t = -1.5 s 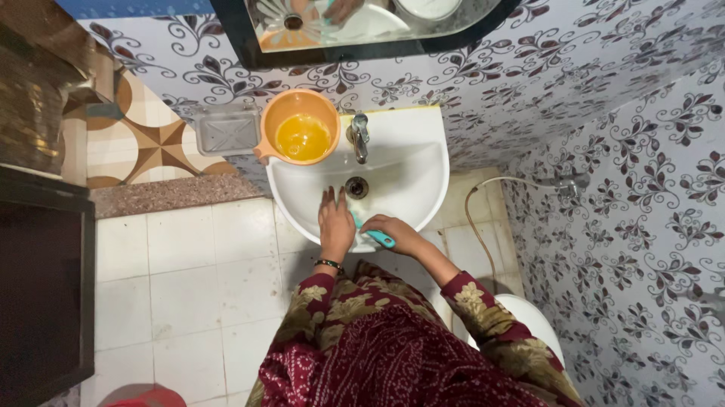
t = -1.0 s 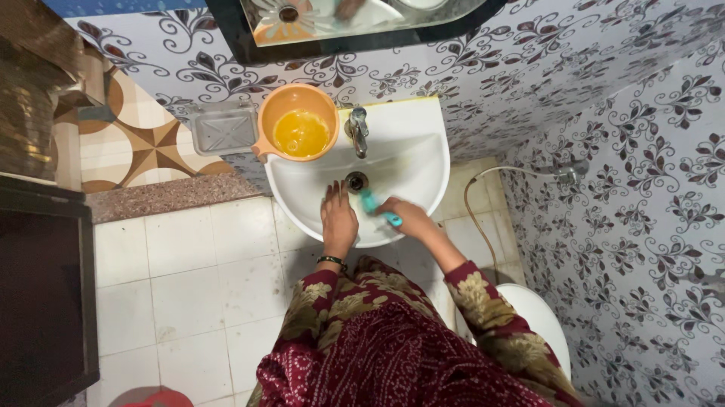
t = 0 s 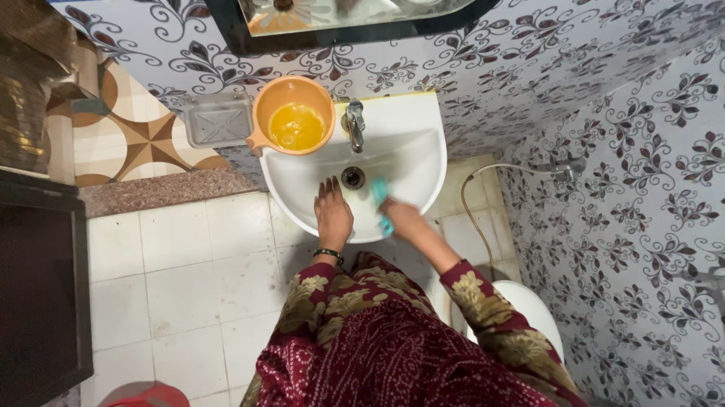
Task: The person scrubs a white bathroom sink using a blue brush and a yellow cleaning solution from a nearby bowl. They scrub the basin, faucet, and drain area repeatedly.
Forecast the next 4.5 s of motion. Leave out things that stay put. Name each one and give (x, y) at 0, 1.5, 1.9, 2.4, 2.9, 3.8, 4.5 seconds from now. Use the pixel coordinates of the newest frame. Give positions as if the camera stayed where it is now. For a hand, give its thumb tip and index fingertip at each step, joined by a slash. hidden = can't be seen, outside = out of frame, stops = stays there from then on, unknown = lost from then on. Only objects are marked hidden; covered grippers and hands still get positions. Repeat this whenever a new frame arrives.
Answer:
turquoise scrub brush: (383, 207) (373, 188) (370, 206) (400, 187) (389, 200) (368, 224) (395, 198)
right hand: (387, 220)/(379, 209) (384, 208)/(374, 195) (385, 220)/(371, 206) (401, 212)/(392, 200) (389, 218)/(383, 208) (374, 226)/(366, 218) (390, 219)/(388, 209)

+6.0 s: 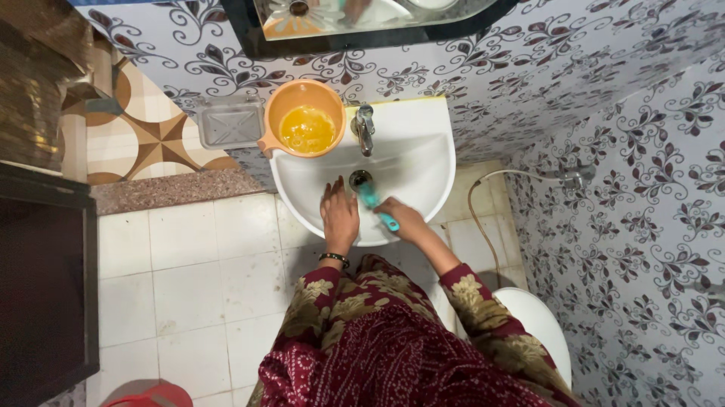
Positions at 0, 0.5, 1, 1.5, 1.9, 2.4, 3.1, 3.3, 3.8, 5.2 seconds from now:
turquoise scrub brush: (377, 208) (406, 195) (403, 199) (370, 220) (372, 219) (372, 228) (377, 213) (386, 200) (411, 187) (354, 213)
right hand: (388, 225)/(377, 211) (406, 218)/(397, 206) (397, 220)/(394, 208) (385, 233)/(372, 222) (386, 231)/(369, 220) (384, 238)/(366, 222) (387, 230)/(371, 216) (398, 219)/(381, 203) (411, 211)/(401, 200) (369, 222)/(356, 211)

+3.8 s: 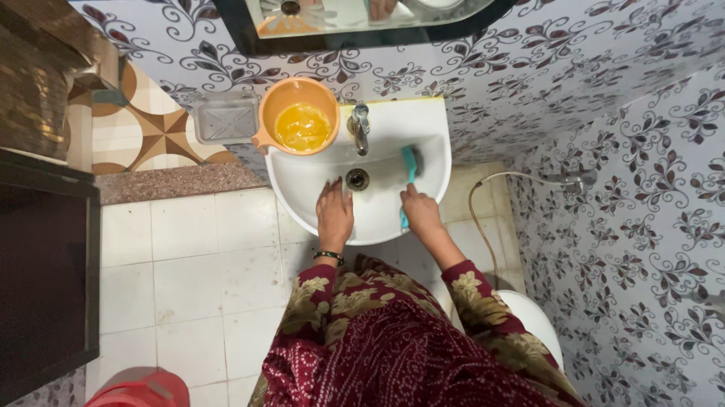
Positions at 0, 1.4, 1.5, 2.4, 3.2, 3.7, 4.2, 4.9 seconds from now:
turquoise scrub brush: (408, 187) (350, 212) (343, 199) (360, 224) (367, 224) (377, 213) (410, 193) (384, 211)
right hand: (407, 211)/(398, 200) (365, 221)/(353, 210) (359, 212)/(347, 201) (371, 232)/(358, 224) (376, 234)/(364, 225) (386, 224)/(374, 216) (412, 211)/(408, 204) (390, 219)/(381, 212)

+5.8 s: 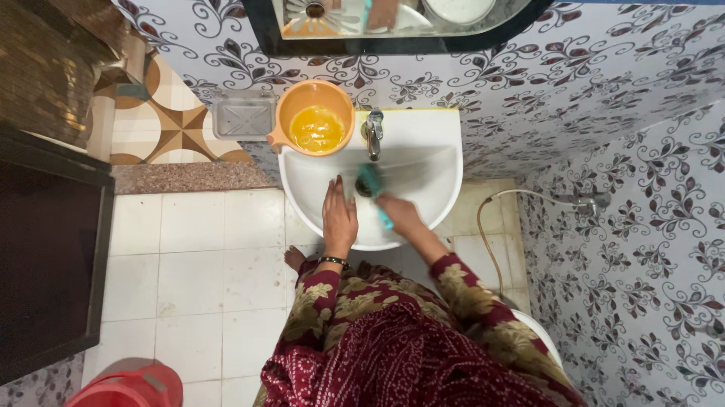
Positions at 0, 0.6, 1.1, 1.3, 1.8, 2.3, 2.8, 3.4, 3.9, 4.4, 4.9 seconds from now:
turquoise scrub brush: (377, 198) (406, 204) (374, 223) (394, 207) (412, 197) (404, 205) (374, 229) (397, 206) (394, 203) (357, 213) (410, 196)
left hand: (351, 199)/(339, 177) (354, 198)/(345, 180) (353, 197)/(346, 182) (353, 197)/(346, 183) (355, 198)/(347, 183) (359, 202)/(350, 198) (362, 203)/(350, 203) (362, 204)/(350, 204) (349, 200)/(349, 193) (348, 199)/(346, 194) (350, 198)/(345, 183)
right hand: (385, 211)/(375, 201) (406, 225)/(400, 213) (385, 235)/(369, 226) (405, 226)/(391, 212) (414, 221)/(409, 212) (403, 225)/(399, 214) (384, 241)/(369, 232) (407, 224)/(394, 210) (402, 226)/(390, 209) (370, 226)/(357, 216) (412, 217)/(407, 208)

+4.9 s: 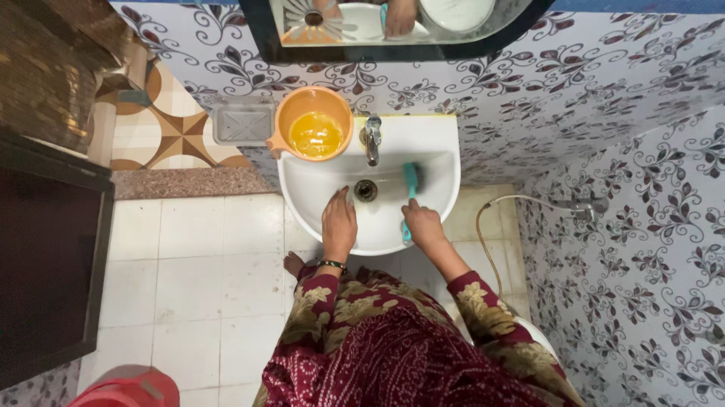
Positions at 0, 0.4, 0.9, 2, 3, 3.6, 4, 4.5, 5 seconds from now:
turquoise scrub brush: (410, 201) (409, 201) (389, 221) (371, 204) (410, 209) (377, 228) (369, 232) (353, 211) (386, 215)
right hand: (412, 222)/(408, 214) (413, 222)/(408, 214) (394, 236)/(386, 224) (387, 228)/(370, 208) (404, 229)/(400, 221) (390, 237)/(378, 228) (379, 240)/(365, 228) (368, 224)/(358, 212) (397, 229)/(384, 220)

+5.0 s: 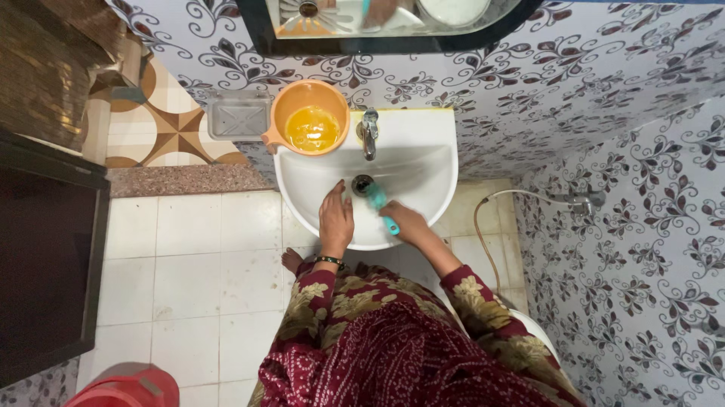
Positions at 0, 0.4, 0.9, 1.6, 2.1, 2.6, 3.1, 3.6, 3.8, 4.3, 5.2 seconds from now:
turquoise scrub brush: (383, 210) (382, 211) (410, 195) (368, 218) (374, 197) (399, 197) (392, 215) (368, 231) (407, 200) (399, 205) (365, 212)
left hand: (347, 199)/(341, 180) (349, 196)/(345, 182) (348, 197)/(344, 182) (347, 199)/(343, 183) (344, 198)/(338, 181) (346, 200)/(340, 182) (347, 197)/(343, 182) (348, 199)/(345, 183) (348, 197)/(347, 183) (355, 199)/(352, 186) (370, 240)/(373, 228)
right hand: (393, 224)/(381, 214) (391, 227)/(380, 215) (408, 214)/(405, 209) (375, 229)/(363, 218) (380, 216)/(369, 205) (400, 219)/(390, 210) (392, 232)/(385, 222) (378, 238)/(368, 229) (402, 220)/(396, 212) (394, 225)/(389, 215) (385, 221)/(372, 210)

